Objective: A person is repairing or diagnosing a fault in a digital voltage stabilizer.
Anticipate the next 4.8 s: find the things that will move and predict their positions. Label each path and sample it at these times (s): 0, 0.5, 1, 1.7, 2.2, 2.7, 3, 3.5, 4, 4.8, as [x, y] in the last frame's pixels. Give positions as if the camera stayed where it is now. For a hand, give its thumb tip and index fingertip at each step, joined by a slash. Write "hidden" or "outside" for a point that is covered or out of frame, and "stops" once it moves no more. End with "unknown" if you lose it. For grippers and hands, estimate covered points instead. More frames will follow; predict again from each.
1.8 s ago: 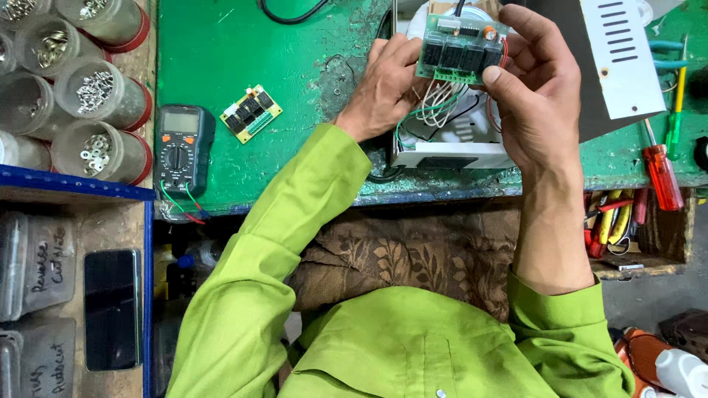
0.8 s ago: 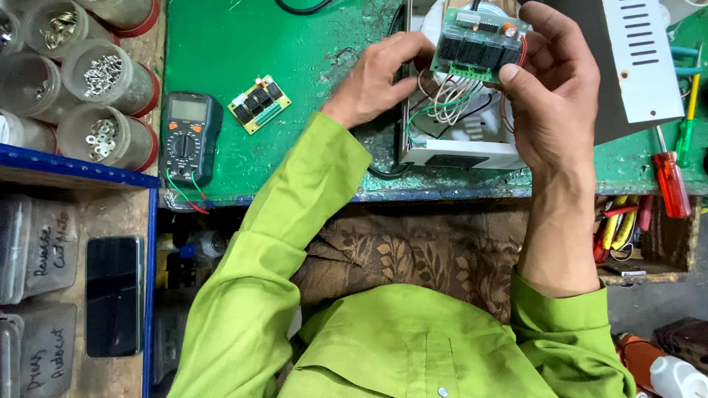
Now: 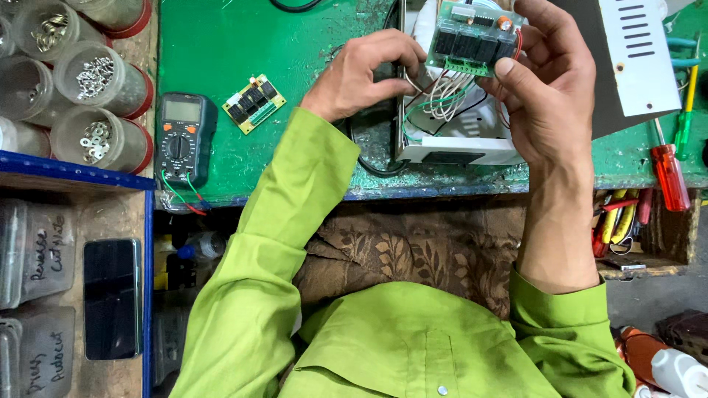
left hand: [416, 88]/[411, 77] [422, 86]/[413, 79] [429, 87]/[414, 78] [436, 88]/[418, 78] [432, 87]/[419, 77] [404, 82]/[429, 74] [406, 82]/[422, 80] [407, 81]/[427, 78] [412, 82]/[438, 71] [412, 80]/[431, 76]
right hand: [497, 64]/[520, 5] [495, 56]/[517, 1] [499, 54]/outside [500, 49]/outside [507, 51]/outside [504, 50]/outside stops

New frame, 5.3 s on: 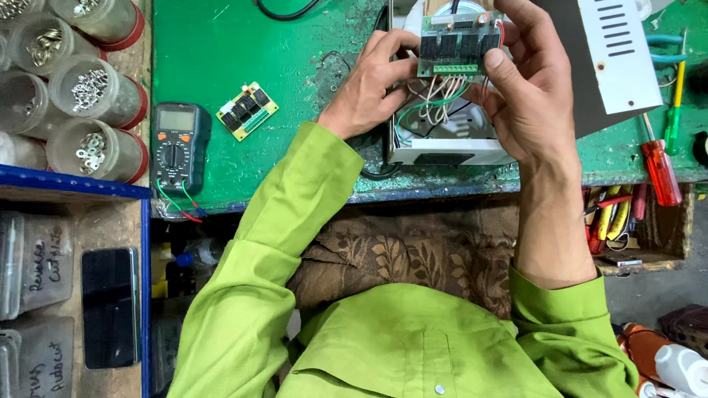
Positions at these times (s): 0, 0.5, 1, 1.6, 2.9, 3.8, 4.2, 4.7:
left hand: [405, 84]/[428, 77] [402, 88]/[424, 75] [405, 85]/[430, 73] [409, 82]/[414, 64] [408, 84]/[414, 70] stops

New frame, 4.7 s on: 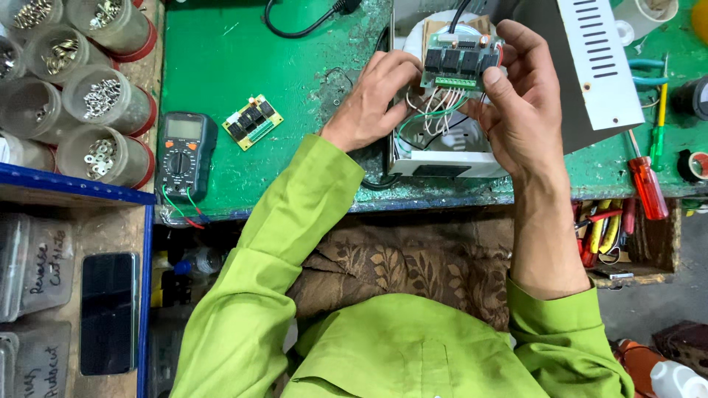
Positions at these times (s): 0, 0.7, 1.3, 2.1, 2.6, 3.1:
left hand: [401, 101]/[416, 87] [394, 93]/[411, 84] [395, 95]/[408, 86] [413, 82]/[425, 64] stops
right hand: [486, 68]/[499, 27] [486, 68]/[499, 28] [485, 69]/[500, 29] [482, 76]/[497, 33] [477, 73]/[485, 27] [478, 87]/[487, 25]

